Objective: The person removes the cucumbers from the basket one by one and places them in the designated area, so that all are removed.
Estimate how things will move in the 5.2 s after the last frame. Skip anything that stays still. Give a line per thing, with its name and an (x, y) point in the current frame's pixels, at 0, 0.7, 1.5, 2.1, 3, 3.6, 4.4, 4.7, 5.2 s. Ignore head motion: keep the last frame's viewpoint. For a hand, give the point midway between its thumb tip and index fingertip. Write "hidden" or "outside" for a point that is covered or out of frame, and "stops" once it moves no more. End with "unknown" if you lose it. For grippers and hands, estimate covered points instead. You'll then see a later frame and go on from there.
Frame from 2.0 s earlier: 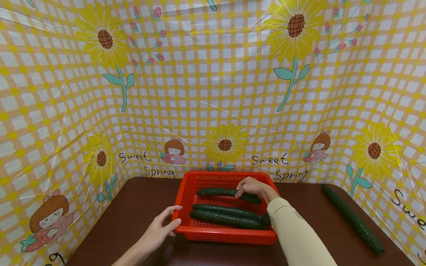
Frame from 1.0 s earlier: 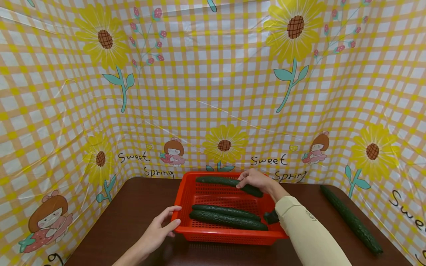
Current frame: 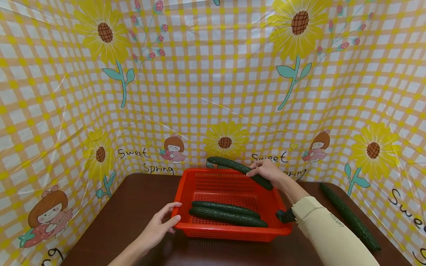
dark green cucumber: (242, 168) (251, 166) (269, 165) (286, 167) (304, 173) (314, 179) (324, 193) (327, 197) (327, 203)
right hand: (257, 172) (267, 170) (283, 168) (299, 171) (314, 176) (325, 184) (335, 199) (340, 204) (337, 209)

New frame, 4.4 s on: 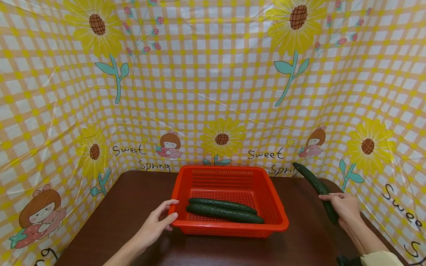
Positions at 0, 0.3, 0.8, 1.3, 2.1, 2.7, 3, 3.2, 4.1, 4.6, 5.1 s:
dark green cucumber: (320, 189) (324, 194) (324, 199) (323, 200) (323, 200) (326, 203) stops
right hand: (330, 195) (335, 200) (332, 204) (331, 208) (335, 206) (325, 195) (318, 191) (313, 190) (291, 180) (276, 178) (262, 177)

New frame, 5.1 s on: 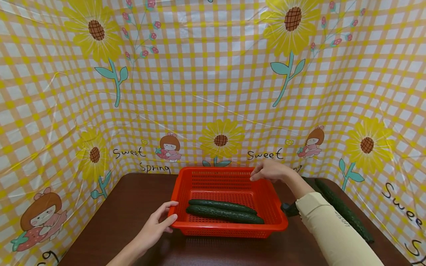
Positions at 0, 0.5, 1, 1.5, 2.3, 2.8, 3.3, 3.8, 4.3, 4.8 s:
right hand: (261, 177) (251, 179) (244, 186) (241, 195) (244, 205) (243, 199) stops

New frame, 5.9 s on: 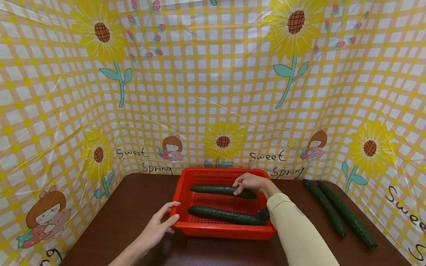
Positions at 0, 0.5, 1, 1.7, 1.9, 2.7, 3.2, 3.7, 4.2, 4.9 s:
dark green cucumber: (224, 191) (224, 182) (228, 175) (236, 167) (241, 165) (259, 165) (270, 169) (281, 174) (288, 181) (293, 191)
right hand: (245, 190) (246, 183) (248, 174) (254, 169) (258, 167) (274, 168) (284, 172) (295, 178) (300, 185) (306, 193)

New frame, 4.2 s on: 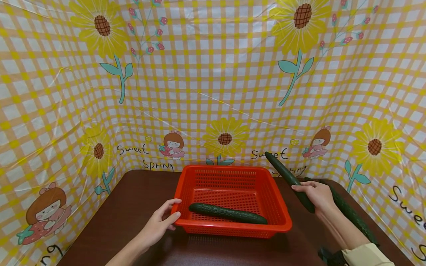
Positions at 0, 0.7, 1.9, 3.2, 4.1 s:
dark green cucumber: (291, 180) (295, 189) (316, 203) (322, 206) (327, 209)
right hand: (303, 184) (309, 192) (326, 210) (330, 213) (328, 201)

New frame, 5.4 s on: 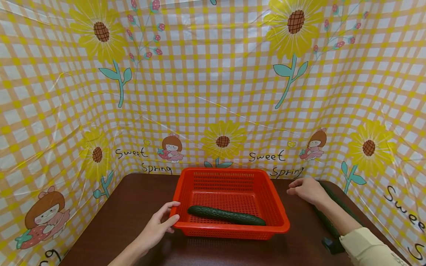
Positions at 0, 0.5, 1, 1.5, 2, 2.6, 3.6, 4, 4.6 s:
right hand: (298, 188) (290, 186) (278, 183) (267, 180) (258, 179) (248, 184) (239, 199) (239, 204) (243, 211)

